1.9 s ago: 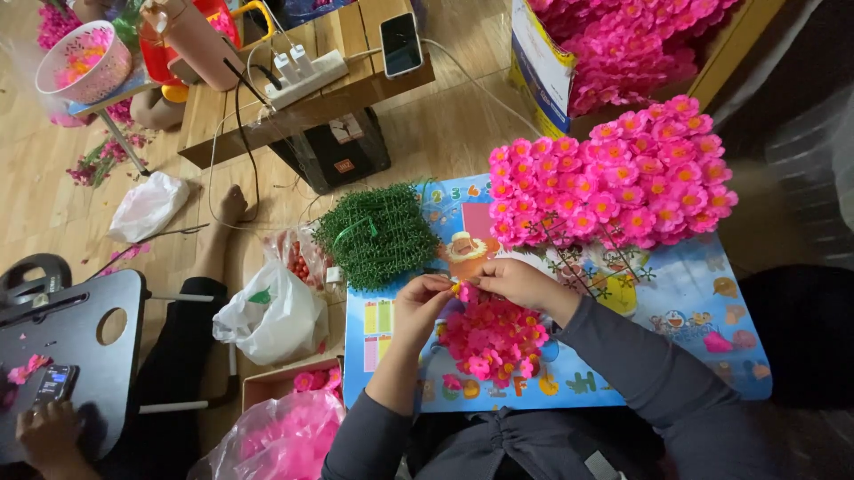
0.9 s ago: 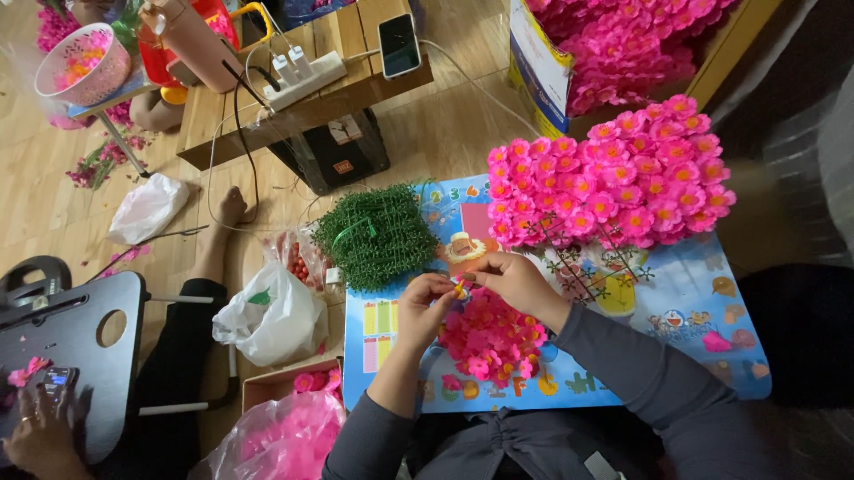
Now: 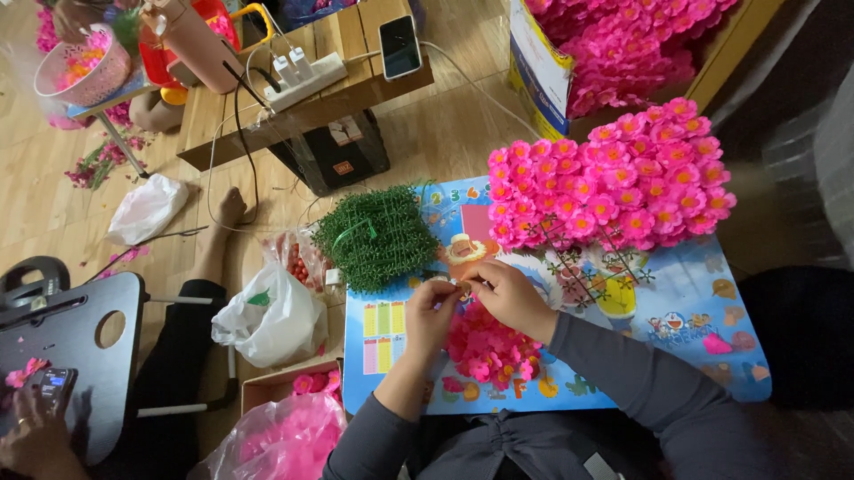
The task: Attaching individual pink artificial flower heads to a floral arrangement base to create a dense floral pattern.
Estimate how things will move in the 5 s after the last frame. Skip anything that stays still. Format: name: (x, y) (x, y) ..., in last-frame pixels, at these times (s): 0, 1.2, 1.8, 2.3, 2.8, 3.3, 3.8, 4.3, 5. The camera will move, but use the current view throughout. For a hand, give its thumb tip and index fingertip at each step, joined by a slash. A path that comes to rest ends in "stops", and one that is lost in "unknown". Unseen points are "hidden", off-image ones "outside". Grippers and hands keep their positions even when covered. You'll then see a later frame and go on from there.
small pink flower with yellow center: (463, 287) (461, 282) (461, 284) (461, 288) (455, 289) (455, 297) (443, 292) hidden hidden
left hand: (462, 293)/(456, 290) (455, 289)/(451, 293) (460, 291)/(456, 297) (461, 293)/(459, 301) (466, 295)/(452, 271) (464, 305)/(454, 297) (452, 301)/(448, 287) (474, 392)/(463, 377) (450, 386)/(443, 352)
right hand: (467, 283)/(461, 281) (469, 278)/(463, 277) (467, 282)/(464, 280) (466, 286)/(462, 283) (465, 287)/(458, 283) (466, 298)/(459, 291) (480, 302)/(473, 286) (487, 297)/(489, 295) (482, 305)/(484, 301)

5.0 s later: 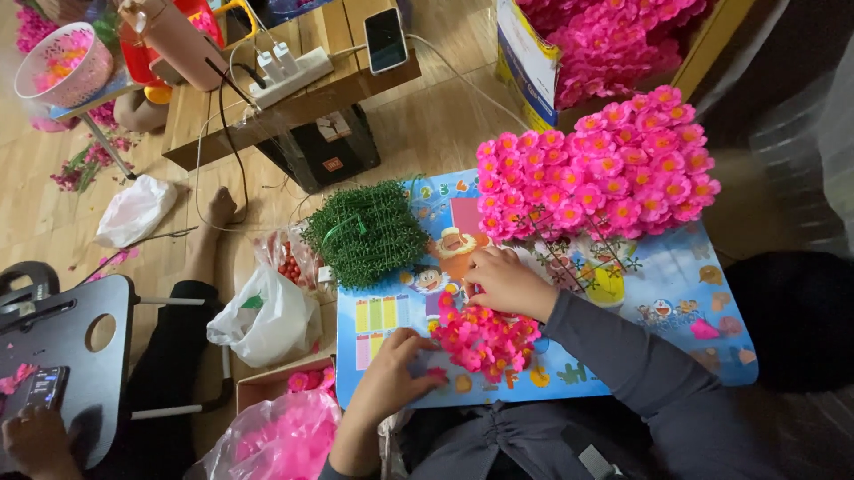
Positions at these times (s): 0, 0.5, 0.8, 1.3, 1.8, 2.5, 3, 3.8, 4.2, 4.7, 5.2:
single pink petal piece: (436, 375) hidden hidden hidden (469, 267) (466, 278) (461, 269) hidden hidden hidden hidden
left hand: (443, 384)/(436, 350) (423, 365)/(420, 361) (420, 338)/(425, 323) (415, 309)/(415, 294) (440, 271)/(437, 261) (448, 284)/(441, 267) (451, 285)/(447, 277) (459, 285)/(445, 280) (451, 289)/(442, 275) (465, 299)/(463, 275) (458, 290)/(453, 284)
right hand: (474, 302)/(476, 297) (473, 277)/(465, 262) (469, 274)/(462, 271) (472, 270)/(462, 264) (472, 276)/(463, 258) (478, 285)/(470, 281) (472, 279)/(463, 269) (472, 283)/(459, 278) (470, 284)/(458, 273) (471, 288)/(467, 276) (473, 292)/(469, 279)

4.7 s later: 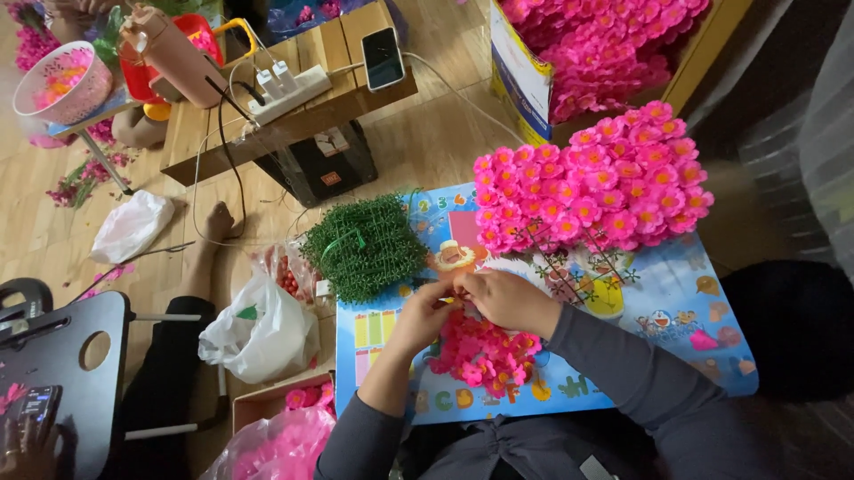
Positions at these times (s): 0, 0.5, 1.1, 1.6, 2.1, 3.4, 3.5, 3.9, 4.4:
clear plastic bag of pink petals: (274, 448) (274, 448) (274, 448) (274, 448) (274, 448) outside outside outside outside
single pink petal piece: hidden hidden (615, 335) (570, 335) stops
left hand: (462, 309)/(459, 285) (455, 300)/(450, 294) (462, 307)/(468, 300) (470, 297)/(474, 274) (502, 339)/(503, 318) outside outside outside (228, 469)/outside
right hand: (467, 298)/(464, 286) (469, 302)/(466, 289) (611, 328)/(613, 322) (585, 332)/(580, 320) (621, 296)/(626, 268) (457, 327)/(447, 321) (457, 328)/(447, 321) (470, 322)/(460, 316) (463, 321)/(455, 317)

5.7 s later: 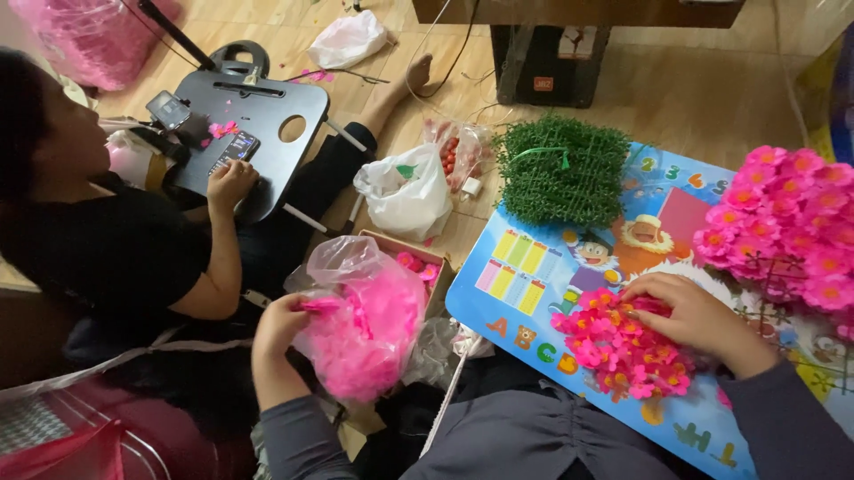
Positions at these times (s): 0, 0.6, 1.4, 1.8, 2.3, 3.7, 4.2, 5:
clear plastic bag of pink petals: (360, 317) (428, 299) stops
bunch of light pink petals: (320, 307) (645, 255) (678, 264) (676, 254) (686, 262) (677, 265) (678, 271) (686, 261)
left hand: (305, 321)/(317, 310) (623, 255)/(645, 248) (653, 279)/(668, 269) (658, 310)/(664, 305) (670, 274)/(683, 266) (657, 265)/(665, 258) (670, 271)/(680, 266) (680, 278)/(690, 272)
right hand: (636, 315)/(629, 304) (647, 324)/(644, 305) (709, 292)/(703, 273) (711, 287)/(701, 272) (701, 283)/(696, 263) (694, 293)/(685, 281) (703, 289)/(691, 278) (691, 285)/(713, 270)

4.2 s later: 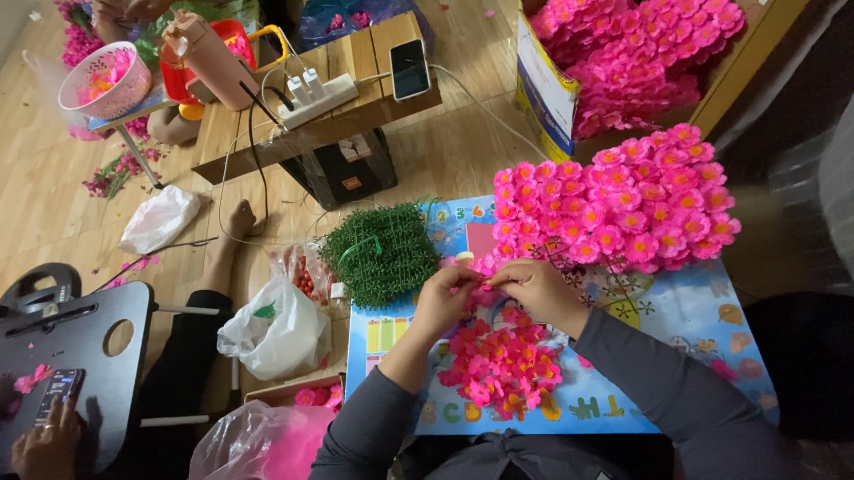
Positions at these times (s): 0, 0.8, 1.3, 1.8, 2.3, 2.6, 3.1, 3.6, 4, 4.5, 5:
left hand: (478, 287)/(481, 280) (483, 290)/(485, 282) (483, 290)/(480, 282) (479, 290)/(477, 277) (477, 282)/(475, 277) (470, 275)/(469, 271) (483, 288)/(484, 277) (480, 285)/(486, 281) (484, 290)/(486, 281) (489, 303)/(491, 291) (301, 339)/(300, 338)
right hand: (504, 288)/(490, 285) (498, 289)/(502, 270) (490, 296)/(481, 277) (499, 279)/(490, 266) (499, 283)/(486, 272) (491, 299)/(483, 283) (495, 294)/(495, 282) (498, 294)/(494, 282) (497, 292)/(496, 281) (501, 298)/(494, 268) (495, 282)/(492, 260)

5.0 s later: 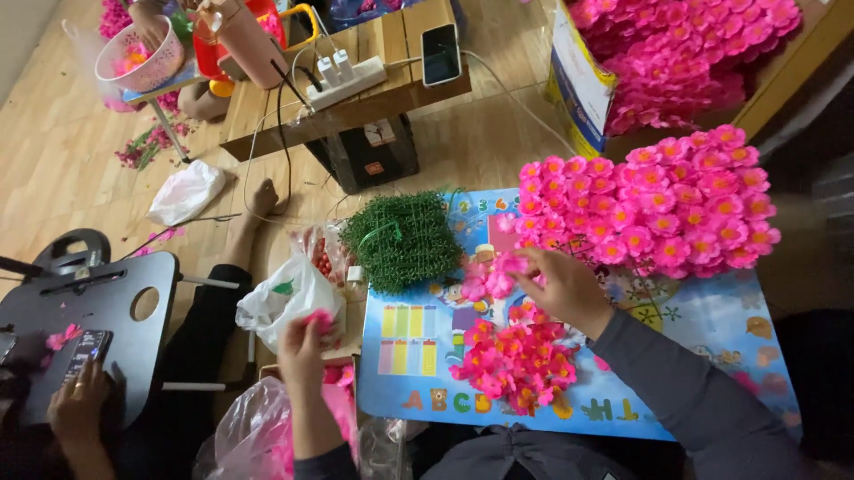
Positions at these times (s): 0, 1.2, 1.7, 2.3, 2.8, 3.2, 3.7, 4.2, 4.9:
left hand: (319, 318)/(319, 318) (487, 326)/(485, 312) (484, 277)/(478, 273) (493, 288)/(488, 277) (499, 293)/(499, 289) (498, 291)/(498, 288) (504, 290)/(498, 285) (503, 292)/(499, 278) (486, 279)/(484, 263)
right hand: (518, 275)/(517, 252) (529, 263)/(513, 250) (504, 291)/(503, 273) (516, 280)/(511, 267) (513, 278)/(514, 273) (511, 281)/(510, 277) (515, 281)/(509, 278) (518, 282)/(503, 276) (507, 284)/(509, 281)

